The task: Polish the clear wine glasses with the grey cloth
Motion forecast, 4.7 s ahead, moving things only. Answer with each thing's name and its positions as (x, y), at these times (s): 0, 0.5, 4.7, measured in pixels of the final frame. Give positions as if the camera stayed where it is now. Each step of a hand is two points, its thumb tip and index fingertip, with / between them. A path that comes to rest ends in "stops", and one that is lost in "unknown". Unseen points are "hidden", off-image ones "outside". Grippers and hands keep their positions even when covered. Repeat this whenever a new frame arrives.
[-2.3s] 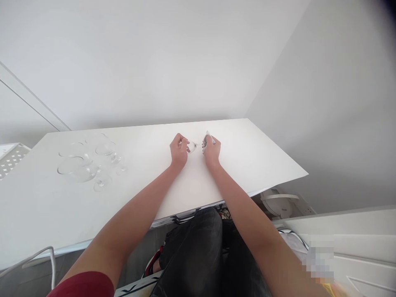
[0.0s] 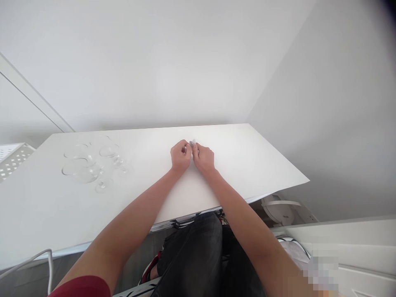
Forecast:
large clear wine glass: (187, 150) (190, 149) (240, 142)
grey cloth: (194, 147) (198, 147) (200, 162)
left hand: (191, 145)/(188, 153) (192, 146)/(193, 150) (200, 148)/(199, 151)
right hand: (194, 145)/(192, 154) (199, 141)/(198, 153) (203, 148)/(202, 152)

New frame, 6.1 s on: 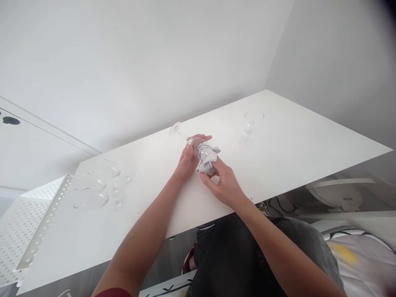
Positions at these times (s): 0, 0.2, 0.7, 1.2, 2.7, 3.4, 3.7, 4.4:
grey cloth: (207, 158) (207, 160) (213, 152) (209, 154) (218, 160) (236, 167) (235, 162) (222, 166)
small clear wine glass: (193, 144) (198, 146) (210, 143) (203, 146) (196, 145) (214, 159) (212, 167) (201, 142)
left hand: (188, 142)/(204, 137) (191, 148)/(210, 142) (204, 153)/(211, 140) (203, 151)/(213, 145) (198, 153)/(198, 138) (212, 160)/(216, 145) (212, 173)/(219, 168) (210, 158)/(203, 157)
right hand: (203, 174)/(199, 162) (206, 175)/(205, 175) (217, 169)/(208, 157) (216, 173)/(205, 162) (228, 163)/(226, 164) (241, 158)/(243, 166) (248, 151)/(241, 156) (234, 166)/(234, 164)

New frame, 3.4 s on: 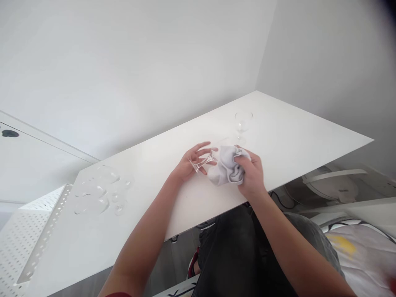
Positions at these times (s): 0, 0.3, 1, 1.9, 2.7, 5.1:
grey cloth: (229, 165) (228, 160) (215, 164) (229, 159) (224, 164) (212, 171)
small clear wine glass: (209, 158) (207, 166) (195, 143) (199, 142) (209, 175) (204, 174)
left hand: (206, 160)/(210, 145) (207, 172)/(214, 167) (204, 158)/(198, 158) (201, 154)/(204, 158) (201, 175)/(202, 185) (202, 176)/(199, 178)
right hand: (233, 156)/(235, 164) (239, 149)/(233, 154) (227, 163)/(227, 162) (250, 143)/(243, 144) (230, 172)/(213, 153) (196, 179)/(207, 156)

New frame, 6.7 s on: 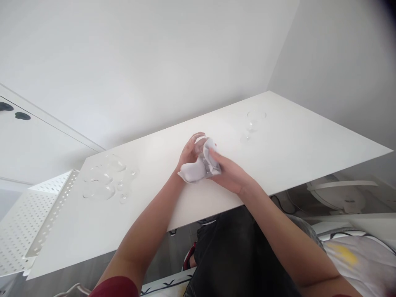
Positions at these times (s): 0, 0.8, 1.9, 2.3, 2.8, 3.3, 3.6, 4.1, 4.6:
grey cloth: (201, 164) (203, 172) (210, 179) (210, 166) (209, 169) (210, 169) (226, 150) (226, 159) (225, 155)
left hand: (193, 138)/(204, 135) (199, 144)/(202, 135) (186, 141)/(195, 131) (196, 148)/(206, 139) (193, 146)/(207, 140) (200, 151)/(214, 146) (189, 142)/(195, 131) (208, 160)/(201, 139) (200, 158)/(197, 141)
right hand: (212, 146)/(200, 157) (203, 164)/(205, 165) (204, 166)/(202, 176) (205, 165)/(208, 164) (205, 165)/(208, 167) (208, 161)/(211, 166) (236, 138)/(231, 145) (233, 139)/(226, 148) (222, 149)/(223, 149)

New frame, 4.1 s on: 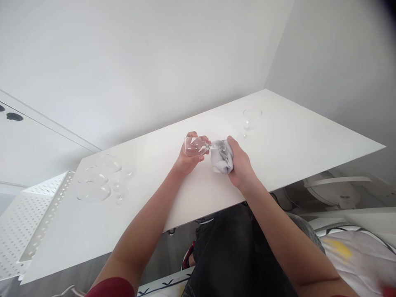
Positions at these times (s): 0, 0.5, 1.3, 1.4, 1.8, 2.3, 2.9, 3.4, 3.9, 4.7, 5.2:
grey cloth: (222, 157) (221, 153) (220, 159) (219, 161) (217, 158) (213, 161) (212, 168) (210, 170) (215, 158) (228, 158) (206, 182)
small clear wine glass: (199, 146) (194, 148) (192, 153) (191, 153) (190, 148) (188, 147) (193, 146) (192, 147) (191, 146) (193, 144) (196, 149)
left hand: (204, 158)/(197, 137) (197, 157)/(193, 140) (194, 165)/(194, 146) (192, 163)/(194, 145) (190, 156)/(194, 141) (187, 152)/(193, 140) (195, 149)/(197, 139) (196, 149)/(198, 140) (193, 151)/(197, 140) (195, 147)/(194, 138) (204, 159)/(205, 139)
right hand: (229, 137)/(222, 147) (218, 147)/(220, 147) (216, 153)/(219, 159) (215, 154)/(219, 160) (211, 154)/(217, 158) (205, 158)/(213, 160) (210, 152)/(214, 160) (211, 152)/(212, 159) (213, 150)/(215, 153) (220, 153)/(219, 158) (211, 179)/(201, 163)

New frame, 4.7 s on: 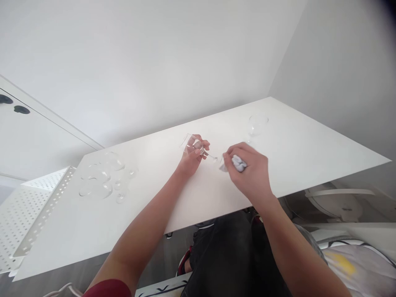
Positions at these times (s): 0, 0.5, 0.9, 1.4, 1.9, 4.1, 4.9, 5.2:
grey cloth: (233, 163) (209, 186) (210, 187) (219, 182) (232, 168) (242, 285) (187, 202) (198, 204)
small clear wine glass: (197, 147) (200, 151) (210, 157) (221, 148) (237, 135) (239, 141) stops
round clear wine glass: (100, 191) (100, 191) (100, 191) (100, 191) (100, 191) (100, 191) (97, 194) (136, 182)
left hand: (201, 150)/(199, 141) (209, 163)/(210, 143) (220, 170)/(223, 148) (218, 159)/(217, 138) (213, 149)/(214, 142) (88, 214)/(95, 217) (88, 204)/(106, 193) (122, 185)/(134, 178)
right hand: (225, 158)/(224, 163) (214, 184)/(204, 167) (217, 186)/(211, 174) (221, 179)/(218, 165) (231, 165)/(231, 153) (226, 230)/(209, 222) (202, 181)/(197, 196) (200, 185)/(205, 168)

